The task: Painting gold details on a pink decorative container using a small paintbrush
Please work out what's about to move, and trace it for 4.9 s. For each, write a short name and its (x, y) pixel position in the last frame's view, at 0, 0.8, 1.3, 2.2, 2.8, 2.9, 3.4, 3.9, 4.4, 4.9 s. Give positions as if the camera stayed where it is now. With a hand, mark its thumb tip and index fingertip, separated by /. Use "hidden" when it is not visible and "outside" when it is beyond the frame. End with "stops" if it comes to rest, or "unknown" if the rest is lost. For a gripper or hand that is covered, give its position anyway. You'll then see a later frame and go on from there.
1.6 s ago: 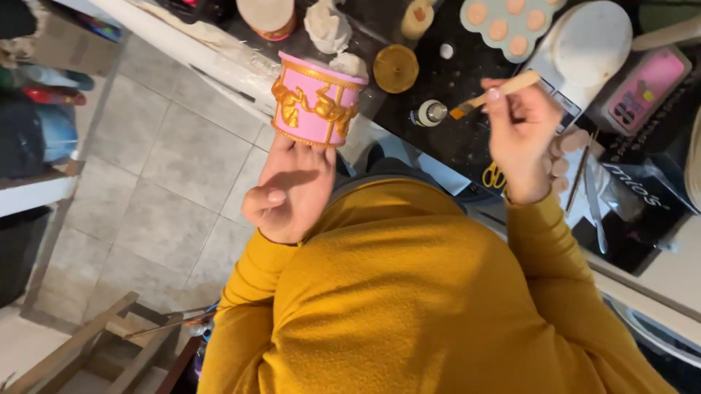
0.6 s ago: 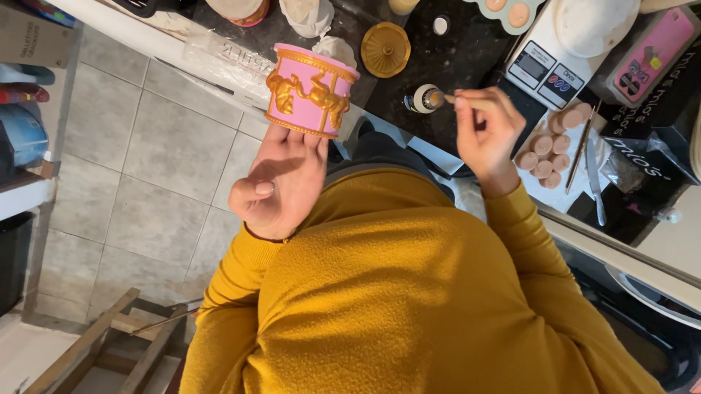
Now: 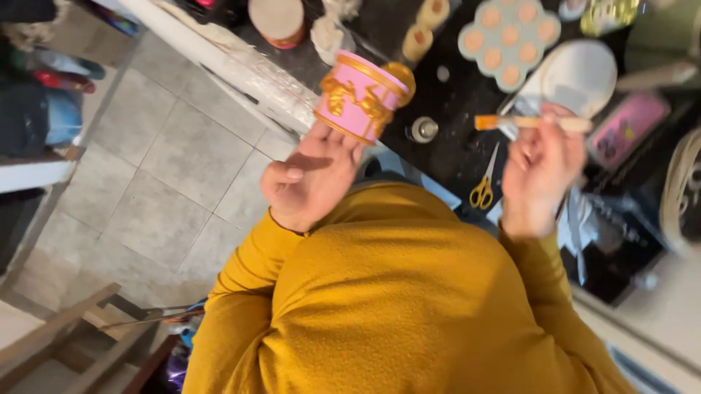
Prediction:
pink container with gold carousel horses: (360, 97) (372, 125) (367, 121) (368, 123) (368, 121) (367, 125) (365, 115) (364, 112) (362, 111) (372, 101)
flat paintbrush with wooden handle: (532, 123) (448, 235) (456, 242) (475, 239) (456, 226) (462, 238) (457, 239) (459, 235) (450, 229) (509, 207)
left hand: (301, 180)/(347, 100) (306, 248)/(363, 127) (298, 248)/(359, 123) (334, 258)/(361, 155) (353, 254)/(368, 167) (353, 255)/(369, 166) (374, 236)/(374, 158) (384, 230)/(386, 160) (382, 231)/(384, 160) (369, 111)/(399, 80)
right hand: (546, 116)/(545, 112) (441, 271)/(446, 235) (448, 275)/(449, 240) (479, 260)/(483, 245) (459, 262)/(463, 237) (464, 270)/(456, 236) (455, 266)/(438, 230) (455, 264)/(453, 223) (457, 247)/(449, 223) (503, 230)/(516, 196)

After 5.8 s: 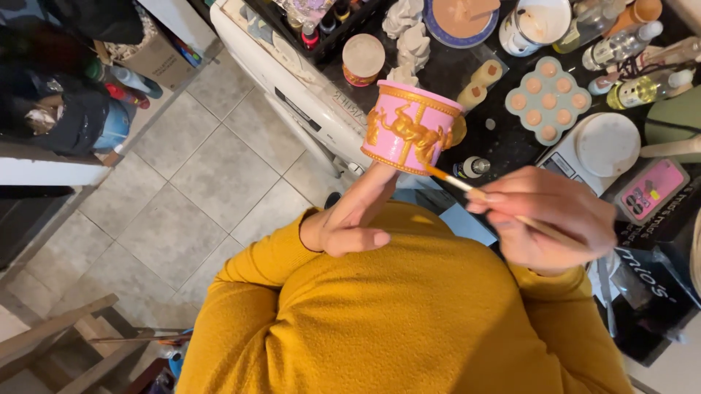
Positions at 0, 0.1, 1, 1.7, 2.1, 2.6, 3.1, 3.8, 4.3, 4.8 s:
pink container with gold carousel horses: (411, 128) (412, 129) (414, 135) (409, 133) (415, 135) (417, 140) (417, 143) (423, 145) (423, 145) (416, 139)
flat paintbrush with wooden handle: (504, 207) (483, 201) (510, 216) (492, 214) (531, 214) (504, 201) (507, 208) (504, 211) (514, 226) (491, 228)
left hand: (385, 242)/(417, 154) (385, 243)/(419, 156) (386, 243)/(418, 160) (404, 242)/(421, 163) (397, 240)/(425, 173) (390, 242)/(421, 180) (387, 245)/(421, 172) (364, 244)/(414, 169) (354, 240)/(415, 160) (360, 239)/(410, 153)
right hand: (493, 207)/(494, 202) (474, 200)/(486, 207) (493, 206)/(490, 205) (485, 216)/(484, 204) (503, 231)/(522, 223) (502, 195)/(495, 195) (504, 201)/(500, 205) (480, 197)/(484, 187) (487, 212)/(487, 204) (465, 212)/(482, 199)

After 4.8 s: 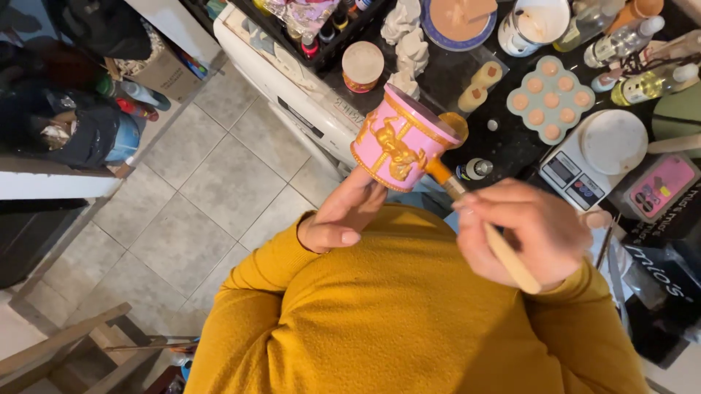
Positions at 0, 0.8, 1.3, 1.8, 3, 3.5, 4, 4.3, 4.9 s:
flat paintbrush with wooden handle: (482, 224) (490, 203) (494, 210) (468, 194) (500, 210) (516, 210) (477, 203) (515, 212) (498, 198)
left hand: (353, 242)/(398, 153) (371, 247)/(390, 154) (366, 248)/(384, 157) (354, 249)/(385, 160) (320, 203)/(392, 145) (317, 194)/(388, 140) (325, 211)/(388, 150) (330, 218)/(386, 154) (343, 236)/(385, 155)
right hand: (455, 210)/(471, 195) (476, 189)/(479, 199) (480, 206)/(492, 194) (450, 175)/(444, 171) (480, 203)/(480, 189) (502, 217)/(500, 195) (466, 195)/(463, 185) (490, 212)/(476, 206) (469, 183)/(473, 178)

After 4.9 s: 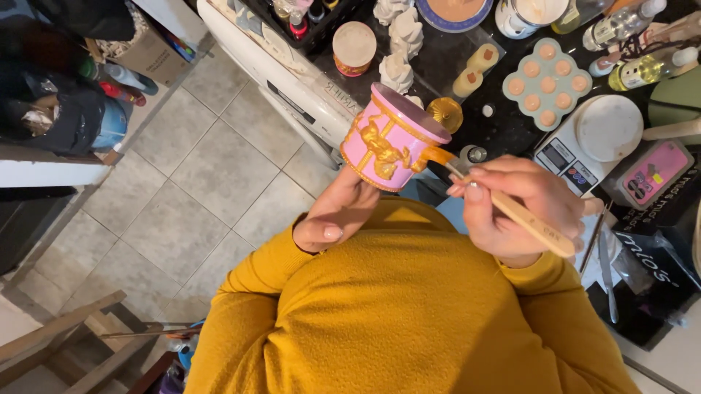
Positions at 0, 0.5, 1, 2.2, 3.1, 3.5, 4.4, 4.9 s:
flat paintbrush with wooden handle: (498, 198) (493, 209) (469, 225) (475, 226) (466, 220) (460, 228) (458, 229) (462, 234)
left hand: (337, 235)/(381, 151) (343, 243)/(383, 150) (343, 242)/(383, 150) (340, 242)/(386, 146) (340, 256)/(379, 135) (333, 248)/(380, 130) (363, 256)/(381, 146) (381, 252)/(386, 154)
right hand: (469, 182)/(473, 176) (461, 191)/(468, 180) (449, 207)/(455, 198) (442, 204)/(443, 195) (442, 194)/(443, 186) (440, 203)/(437, 200) (437, 214)/(432, 206) (438, 219)/(436, 210)

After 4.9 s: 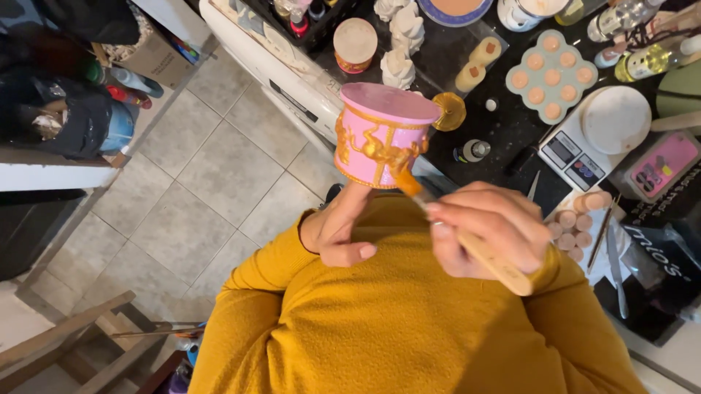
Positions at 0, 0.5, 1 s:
flat paintbrush with wooden handle: (461, 232) (448, 233) (513, 225)
left hand: (381, 250)/(385, 152) (389, 247)/(385, 154) (330, 237)/(377, 135)
right hand: (436, 216)/(434, 208) (427, 223)/(427, 214) (488, 214)/(489, 197)

